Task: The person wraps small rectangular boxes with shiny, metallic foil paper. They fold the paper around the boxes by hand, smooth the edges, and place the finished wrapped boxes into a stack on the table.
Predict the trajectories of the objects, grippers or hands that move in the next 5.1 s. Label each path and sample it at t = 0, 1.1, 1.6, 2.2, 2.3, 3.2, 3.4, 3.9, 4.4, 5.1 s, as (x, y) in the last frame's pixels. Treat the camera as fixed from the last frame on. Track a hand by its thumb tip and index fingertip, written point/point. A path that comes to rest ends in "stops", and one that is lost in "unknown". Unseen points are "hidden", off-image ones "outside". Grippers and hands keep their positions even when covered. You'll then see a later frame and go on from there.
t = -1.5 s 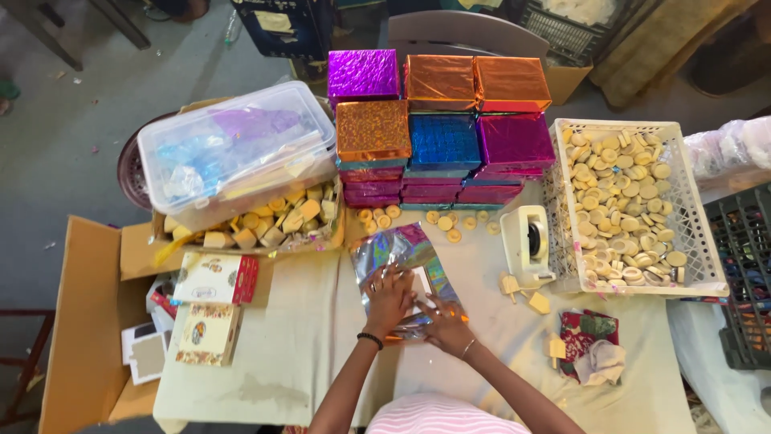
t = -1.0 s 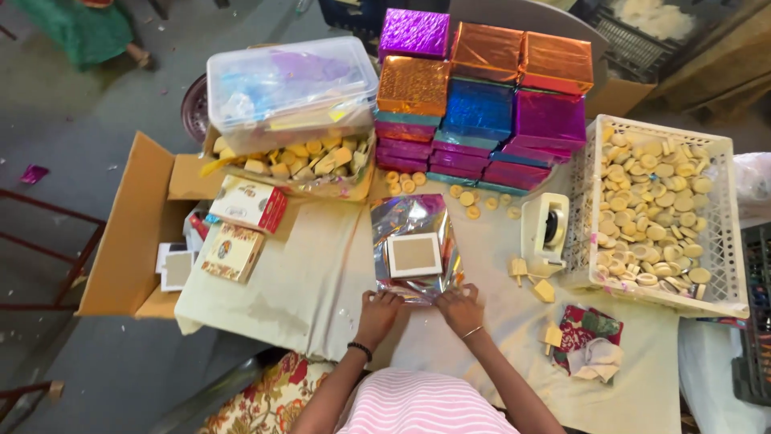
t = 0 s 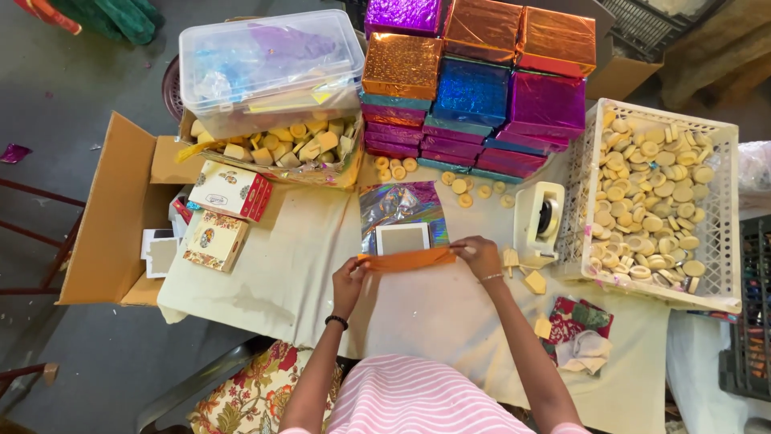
left hand: (367, 263)/(369, 260) (378, 255)/(376, 250) (411, 273)/(407, 248) (415, 265)/(411, 243) (415, 265)/(411, 242) (420, 280)/(400, 249) (413, 277)/(394, 248) (355, 225)/(351, 231) (389, 251)/(390, 236) (396, 269)/(390, 248)
right hand: (451, 251)/(452, 247) (447, 229)/(451, 232) (418, 201)/(417, 192) (406, 204)/(407, 197) (409, 212)/(410, 208) (424, 241)/(414, 242) (423, 243)/(416, 244) (419, 243)/(413, 242) (421, 245)/(414, 244) (426, 250)/(416, 244)

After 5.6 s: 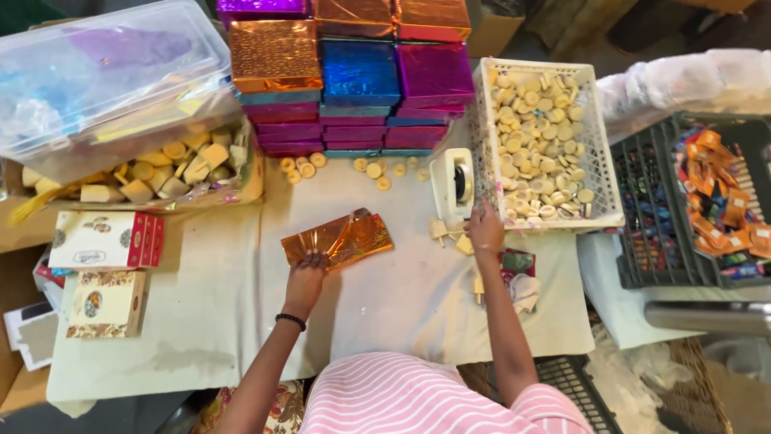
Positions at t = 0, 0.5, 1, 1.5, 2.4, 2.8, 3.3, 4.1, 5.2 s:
orange and silver foil wrapping sheet: (339, 240) (342, 236) (346, 239) (350, 241) (335, 239) (321, 246) (349, 282) (355, 257) (352, 252)
left hand: (327, 272)/(322, 252) (327, 270)/(325, 250) (323, 267)/(328, 250) (326, 272)/(328, 256) (320, 271)/(324, 252) (315, 278)/(314, 258) (333, 268)/(323, 264) (348, 247)/(343, 233) (372, 270)/(369, 242)
right hand: (472, 208)/(475, 201) (475, 213)/(473, 214) (448, 244)/(448, 240) (299, 231)/(302, 213) (341, 257)/(365, 212) (346, 217)/(359, 198) (349, 261)/(358, 250) (363, 240)/(365, 226) (397, 233)/(390, 230)

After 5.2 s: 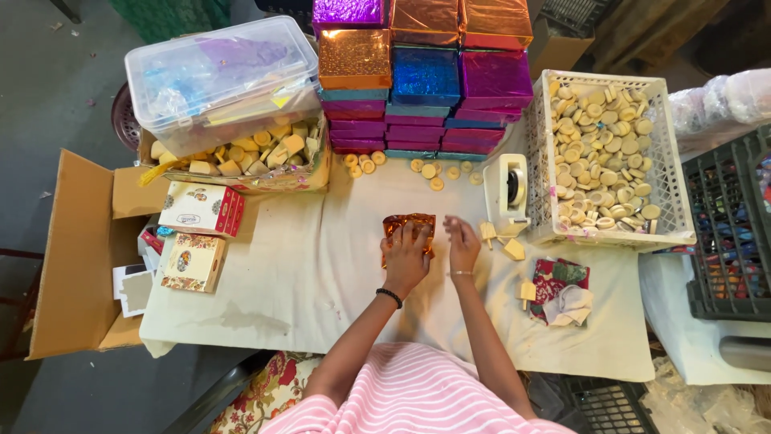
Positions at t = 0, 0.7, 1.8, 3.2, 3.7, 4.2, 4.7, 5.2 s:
left hand: (425, 254)/(426, 226) (418, 254)/(423, 227) (398, 225)/(385, 221) (397, 230)/(382, 220) (389, 226)/(386, 224) (393, 228)/(391, 223) (389, 221)/(384, 209) (394, 221)/(393, 217)
right hand: (454, 218)/(447, 216) (438, 228)/(436, 225) (433, 228)/(426, 219) (433, 232)/(402, 226) (429, 236)/(403, 225) (435, 235)/(403, 227) (429, 229)/(424, 206) (427, 222)/(421, 210)

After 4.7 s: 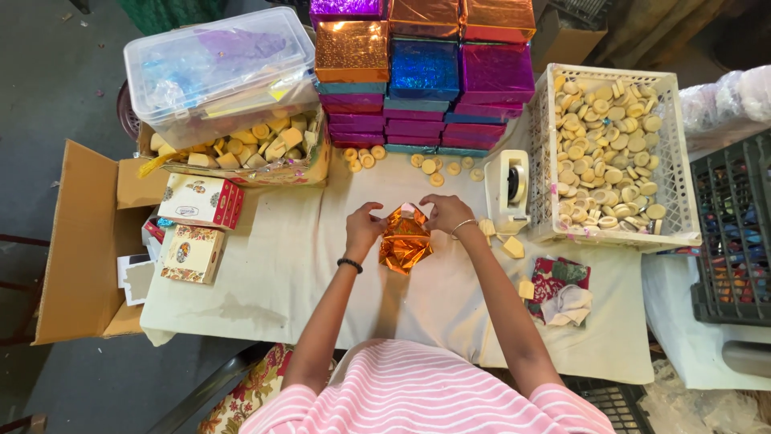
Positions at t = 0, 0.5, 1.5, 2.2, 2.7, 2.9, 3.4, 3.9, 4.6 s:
left hand: (385, 219)/(381, 207) (390, 219)/(390, 214) (388, 230)/(396, 225) (385, 231)/(390, 230) (381, 233)/(386, 231) (387, 235)/(391, 232) (384, 237)/(392, 231) (383, 238)/(391, 229) (382, 232)/(390, 225)
right hand: (426, 228)/(421, 204) (424, 221)/(418, 208) (509, 199)/(517, 196) (516, 211)/(514, 214) (515, 227)/(515, 229) (524, 240)/(530, 242) (425, 241)/(443, 218) (411, 220)/(445, 209) (409, 235)/(439, 213)

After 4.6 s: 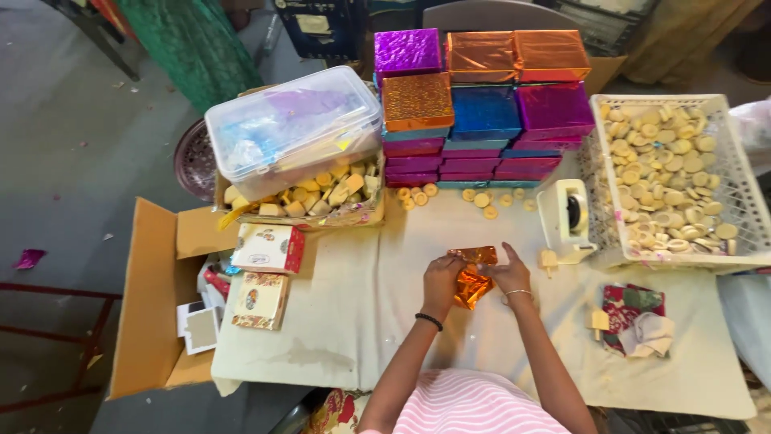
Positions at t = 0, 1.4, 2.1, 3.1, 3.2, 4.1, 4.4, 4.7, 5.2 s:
orange and silver foil wrapping sheet: (471, 275) (465, 258) (465, 266) (472, 271) (472, 268) (471, 272) (472, 266) (466, 272) (464, 267)
wooden spinning top: (505, 300) (515, 306) (568, 292) stops
left hand: (457, 268)/(464, 260) (444, 239)/(442, 236) (437, 295)/(440, 238) (443, 294)/(443, 243) (443, 294)/(443, 243) (440, 294)/(443, 243) (443, 296)/(440, 247) (442, 256)/(444, 251) (455, 266)/(439, 257)
right hand: (478, 269)/(504, 244) (506, 317)/(511, 295) (488, 292)/(492, 280) (495, 258)/(499, 240) (492, 257)/(491, 236) (505, 273)/(506, 272) (522, 274)/(521, 273) (496, 303)/(489, 293) (480, 288)/(485, 267)

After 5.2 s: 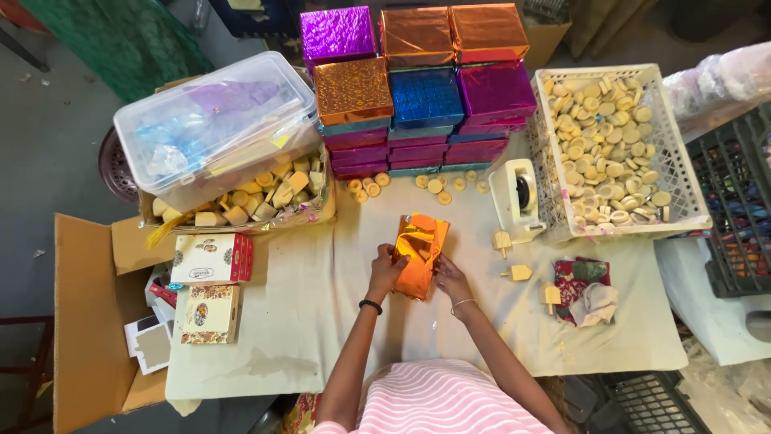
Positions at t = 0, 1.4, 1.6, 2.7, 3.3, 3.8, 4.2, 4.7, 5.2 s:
left hand: (409, 255)/(393, 246) (414, 266)/(408, 252) (415, 265)/(409, 251) (407, 249)/(406, 245) (425, 287)/(424, 256) (430, 287)/(430, 259) (432, 284)/(426, 254) (430, 286)/(430, 260) (426, 285)/(424, 259)
right hand: (435, 274)/(439, 252) (431, 270)/(436, 251) (430, 268)/(436, 247) (433, 251)/(434, 248) (431, 247)/(442, 242) (467, 240)/(462, 239) (458, 263)/(452, 257) (443, 278)/(445, 255) (445, 270)/(453, 252)

